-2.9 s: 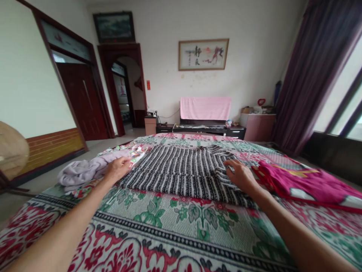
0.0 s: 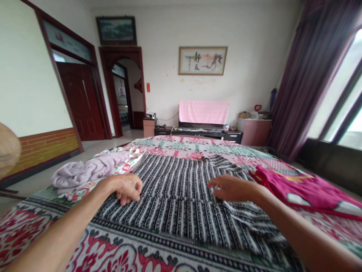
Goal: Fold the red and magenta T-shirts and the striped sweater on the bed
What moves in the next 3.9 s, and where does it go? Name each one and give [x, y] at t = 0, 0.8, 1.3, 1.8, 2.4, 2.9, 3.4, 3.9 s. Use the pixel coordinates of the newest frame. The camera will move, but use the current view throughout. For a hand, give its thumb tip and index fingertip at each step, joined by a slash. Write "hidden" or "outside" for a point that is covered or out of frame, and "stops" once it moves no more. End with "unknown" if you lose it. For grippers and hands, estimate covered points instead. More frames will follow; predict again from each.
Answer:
left hand: [137, 200]/[137, 198] [141, 170]/[139, 168] [143, 166]/[139, 166] [146, 163]/[143, 162] [163, 168]/[157, 163] [162, 168]/[160, 163] [163, 169]/[164, 167] [163, 169]/[164, 167]
right hand: [217, 191]/[209, 190] [211, 179]/[208, 177] [210, 179]/[208, 177] [211, 179]/[208, 178] [209, 180]/[198, 173] [194, 172]/[191, 166] [192, 174]/[183, 168] [189, 168]/[186, 164]

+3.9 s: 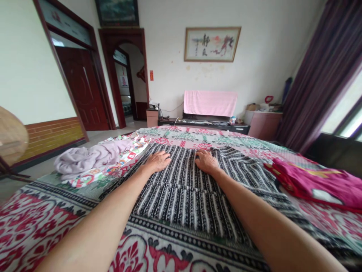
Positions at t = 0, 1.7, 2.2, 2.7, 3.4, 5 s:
black and white striped sweater: [189, 187] [194, 188] [191, 189] [194, 188] [195, 190] [197, 188]
left hand: [171, 159]/[171, 157] [160, 154]/[157, 147] [156, 152]/[154, 148] [154, 151]/[152, 148] [155, 150]/[152, 146] [150, 145]/[147, 142]
right hand: [199, 159]/[196, 154] [230, 160]/[231, 152] unknown

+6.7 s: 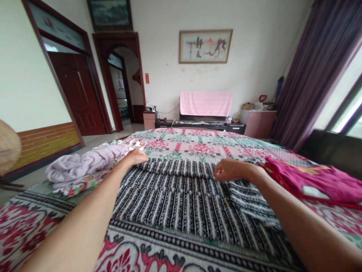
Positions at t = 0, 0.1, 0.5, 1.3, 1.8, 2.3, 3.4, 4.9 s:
left hand: [146, 161]/[146, 162] [147, 163]/[148, 164] [139, 158]/[138, 161] [136, 165]/[134, 168] [142, 159]/[139, 162] [138, 154]/[135, 159] [139, 160]/[141, 161] [133, 159]/[135, 158]
right hand: [218, 175]/[218, 178] [217, 173]/[218, 177] [196, 173]/[194, 175] [194, 177]/[189, 178] [193, 177]/[188, 178] [194, 175]/[190, 174] [185, 185]/[177, 180] [185, 184]/[178, 177]

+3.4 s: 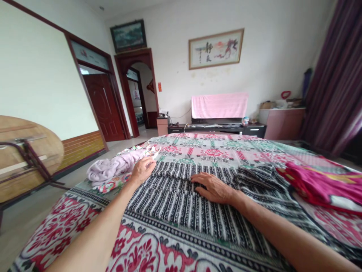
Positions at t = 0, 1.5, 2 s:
left hand: [155, 165]/[157, 165] [150, 164]/[152, 163] [147, 179]/[151, 174]
right hand: [197, 189]/[190, 184] [197, 188]/[191, 182] [204, 182]/[197, 180]

